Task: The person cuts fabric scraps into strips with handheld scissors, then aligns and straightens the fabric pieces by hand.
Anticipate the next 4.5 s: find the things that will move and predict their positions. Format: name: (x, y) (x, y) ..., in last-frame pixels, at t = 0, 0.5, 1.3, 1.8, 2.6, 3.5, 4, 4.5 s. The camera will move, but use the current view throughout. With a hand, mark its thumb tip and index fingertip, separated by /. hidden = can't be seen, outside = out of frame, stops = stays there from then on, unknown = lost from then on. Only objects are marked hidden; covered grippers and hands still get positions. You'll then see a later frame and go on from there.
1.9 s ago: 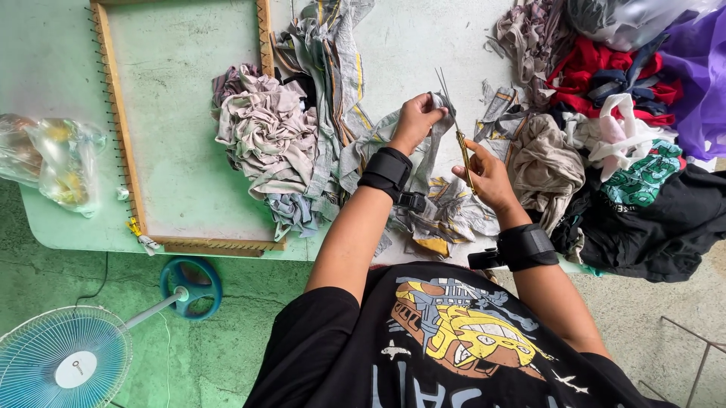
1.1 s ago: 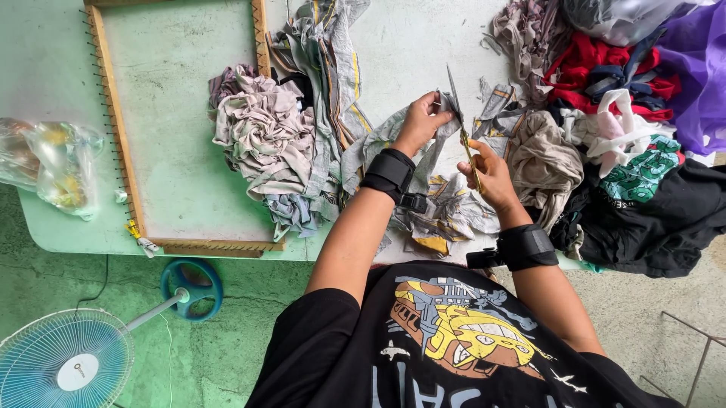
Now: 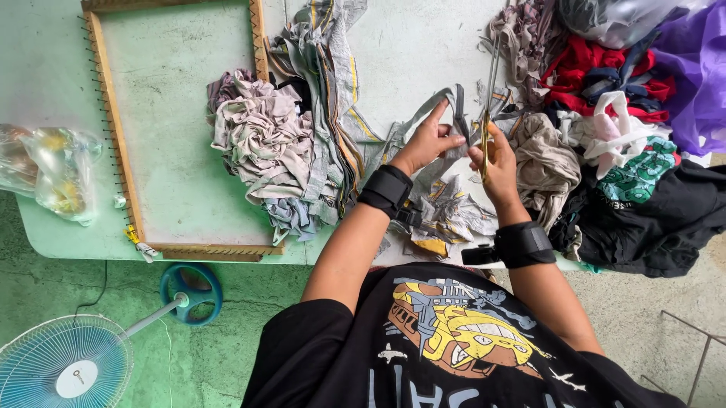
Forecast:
gold-handled scissors: (487, 116) (469, 114) (453, 134) (455, 134) (463, 137) (491, 125) (484, 136) (484, 136)
long grey fabric strip: (456, 111) (435, 110) (436, 116) (439, 115) (438, 124) (410, 130) (426, 126) (397, 139)
left hand: (461, 138)/(443, 97) (444, 117)/(436, 85) (444, 110)/(443, 109) (444, 108)/(445, 104) (446, 118)/(445, 117) (404, 97)/(405, 101) (418, 96)/(436, 92) (336, 72)/(345, 79)
right hand: (468, 148)/(482, 123) (452, 151)/(474, 118) (445, 174)/(457, 143) (446, 171)/(459, 145) (451, 172)/(464, 152) (480, 172)/(497, 130) (434, 156)/(454, 112) (447, 170)/(448, 172)

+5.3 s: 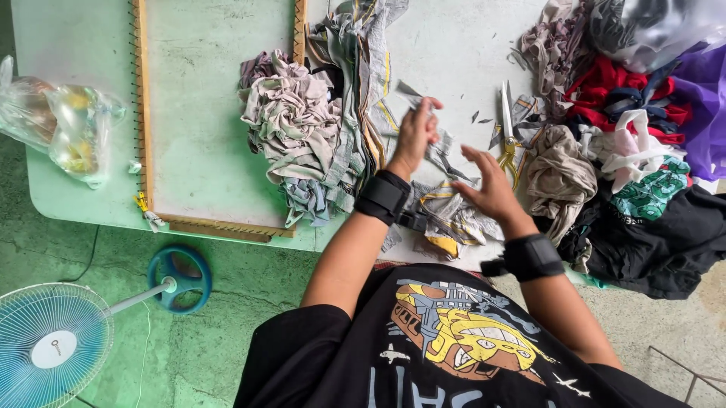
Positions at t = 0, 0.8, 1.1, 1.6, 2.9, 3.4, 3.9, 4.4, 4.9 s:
gold-handled scissors: (509, 138) (509, 138) (509, 138) (509, 138) (481, 120) (476, 117) (480, 117) (494, 120) (512, 127)
long grey fabric strip: (437, 147) (442, 142) (457, 155) (452, 146) (452, 108) (450, 110) (450, 113) (454, 120) (444, 129)
left hand: (424, 99)/(441, 112) (451, 128)/(459, 108) (461, 163)/(469, 122) (460, 131)/(456, 132) (456, 88)/(459, 91) (449, 94)/(449, 98) (450, 93)/(450, 96) (456, 98)/(453, 104) (444, 98)/(440, 102)
right hand: (449, 185)/(462, 147) (463, 157)/(470, 152) (466, 149)/(471, 153) (503, 150)/(507, 146) (471, 177)/(481, 136) (462, 172)/(477, 132) (467, 172)/(480, 136) (473, 169)/(490, 140) (500, 174)/(511, 142)

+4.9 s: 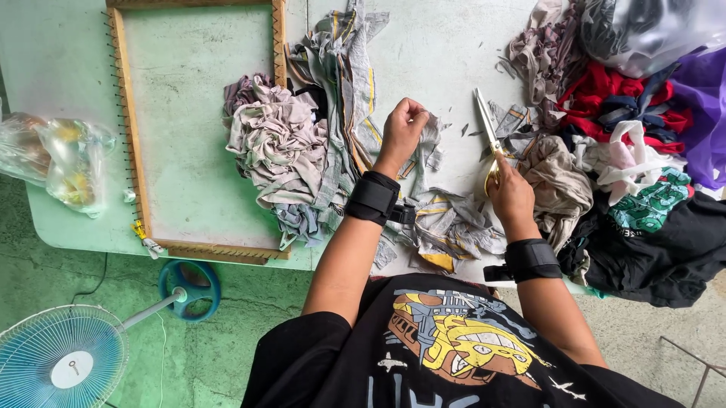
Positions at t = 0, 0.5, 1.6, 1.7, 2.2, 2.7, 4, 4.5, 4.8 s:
long grey fabric strip: (429, 143) (439, 141) (430, 155) (430, 154) (433, 155) (429, 134) (453, 146) (443, 123) (420, 112)
left hand: (426, 112)/(423, 116) (439, 119)/(439, 127) (427, 144)/(411, 150) (420, 142)/(412, 145) (424, 146)/(414, 149) (436, 131)/(423, 111) (382, 170)/(381, 164) (449, 131)/(445, 120) (421, 101)/(422, 114)
right hand: (490, 182)/(499, 150) (473, 151)/(479, 125) (477, 151)/(473, 153) (479, 153)/(479, 153) (489, 158)/(489, 151) (483, 154)/(478, 152) (544, 120)/(540, 114) (463, 123)/(458, 115) (439, 162)/(435, 159)

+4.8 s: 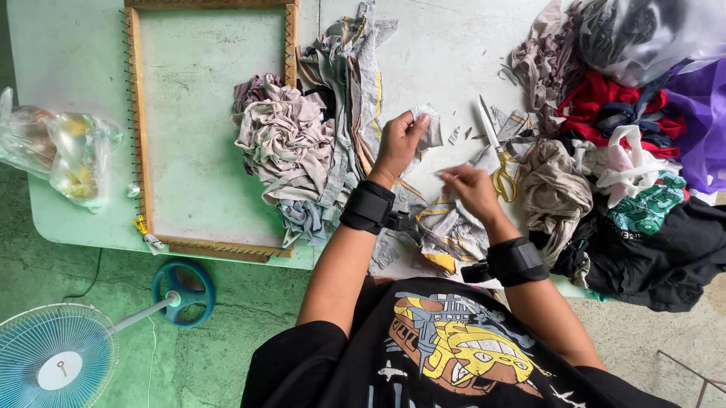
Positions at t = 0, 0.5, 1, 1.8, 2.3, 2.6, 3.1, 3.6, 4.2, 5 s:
gold-handled scissors: (498, 150) (498, 150) (498, 150) (502, 152) (508, 97) (501, 88) (469, 140) (465, 136) (464, 135) (492, 146)
long grey fabric strip: (427, 128) (412, 110) (417, 111) (433, 112) (456, 145) (461, 140) (435, 120) (437, 120) (434, 125) (423, 138)
left hand: (427, 117)/(428, 130) (418, 107)/(419, 108) (423, 102)/(427, 97) (434, 109)/(430, 83) (462, 138)/(461, 133) (460, 140)/(460, 137) (439, 93)/(440, 94) (438, 98)/(438, 102) (432, 98)/(434, 99) (405, 98)/(408, 100)
right hand: (444, 176)/(439, 173) (480, 178)/(483, 166) (468, 185)/(469, 177) (495, 175)/(511, 149) (476, 144)/(491, 109) (467, 138)/(494, 99) (461, 188)/(474, 142) (453, 183)/(469, 141) (458, 183)/(472, 141) (486, 177)/(497, 152)

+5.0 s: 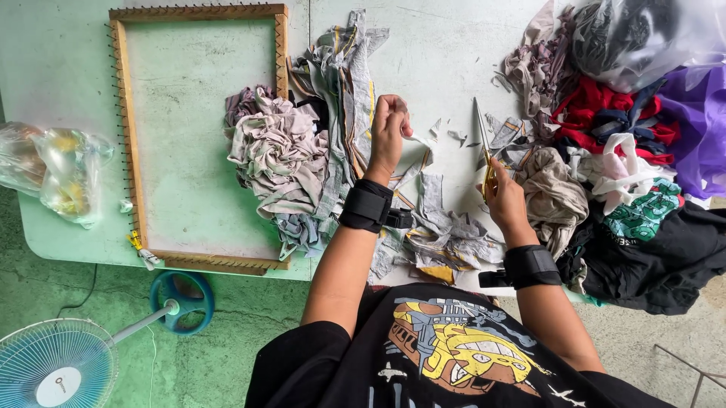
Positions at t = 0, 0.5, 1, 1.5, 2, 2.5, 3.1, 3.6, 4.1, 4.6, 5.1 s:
gold-handled scissors: (487, 155) (486, 154) (476, 185) stops
long grey fabric strip: (420, 145) (433, 137) (456, 146) (451, 150) (430, 151) (458, 147) (390, 173) (384, 183) stops
grey yellow-striped fabric scrap: (451, 231) (451, 231) (451, 231) (451, 231) (451, 231) (444, 223) (437, 215) (451, 191) (457, 178) (480, 167) (483, 166)
left hand: (401, 105)/(404, 107) (430, 123)/(433, 119) (446, 166)/(444, 157) (372, 169)/(371, 172) (375, 173)/(372, 166) (459, 137)/(472, 141) (391, 155)/(391, 163) (436, 189)/(431, 170) (437, 190)/(445, 163) (434, 175)/(433, 169) (445, 182)/(443, 177)
right hand: (482, 182)/(493, 157) (478, 173)/(488, 151) (489, 121)/(487, 119) (550, 124)/(548, 123) (488, 145)/(486, 144) (474, 144)/(473, 140) (436, 207)/(442, 202) (441, 170)/(446, 170) (470, 151)/(470, 154) (493, 145)/(496, 149) (501, 145)/(502, 147)

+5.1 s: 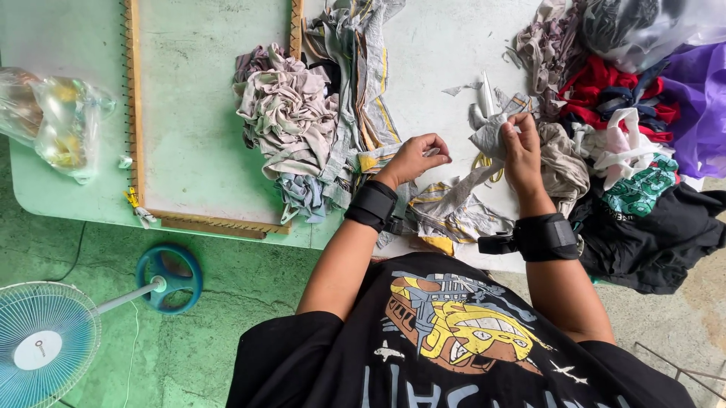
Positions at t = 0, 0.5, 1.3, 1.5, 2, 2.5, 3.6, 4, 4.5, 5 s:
long grey fabric strip: (382, 156) (385, 157) (389, 162) (392, 158) (404, 177) (400, 183) (426, 146) (394, 116) (424, 125) (427, 130)
grey yellow-striped fabric scrap: (488, 143) (478, 142) (442, 177) (453, 211) (450, 209) (450, 208) (453, 159) (438, 131) (458, 154) (473, 174)
left hand: (448, 159)/(446, 155) (453, 159)/(457, 148) (387, 134)/(392, 132) (392, 136)/(397, 137) (424, 158)/(424, 154) (428, 157)/(428, 153) (445, 161)/(443, 149) (415, 107)/(412, 112) (438, 117)/(438, 125) (440, 127)/(437, 113)
right hand: (507, 123)/(507, 126) (497, 126)/(496, 129) (482, 206)/(482, 201) (474, 193)/(480, 177) (459, 192)/(461, 182) (452, 188)/(449, 187) (447, 147)/(449, 142) (447, 145)/(448, 152) (438, 132)/(434, 101) (460, 121)/(460, 123)

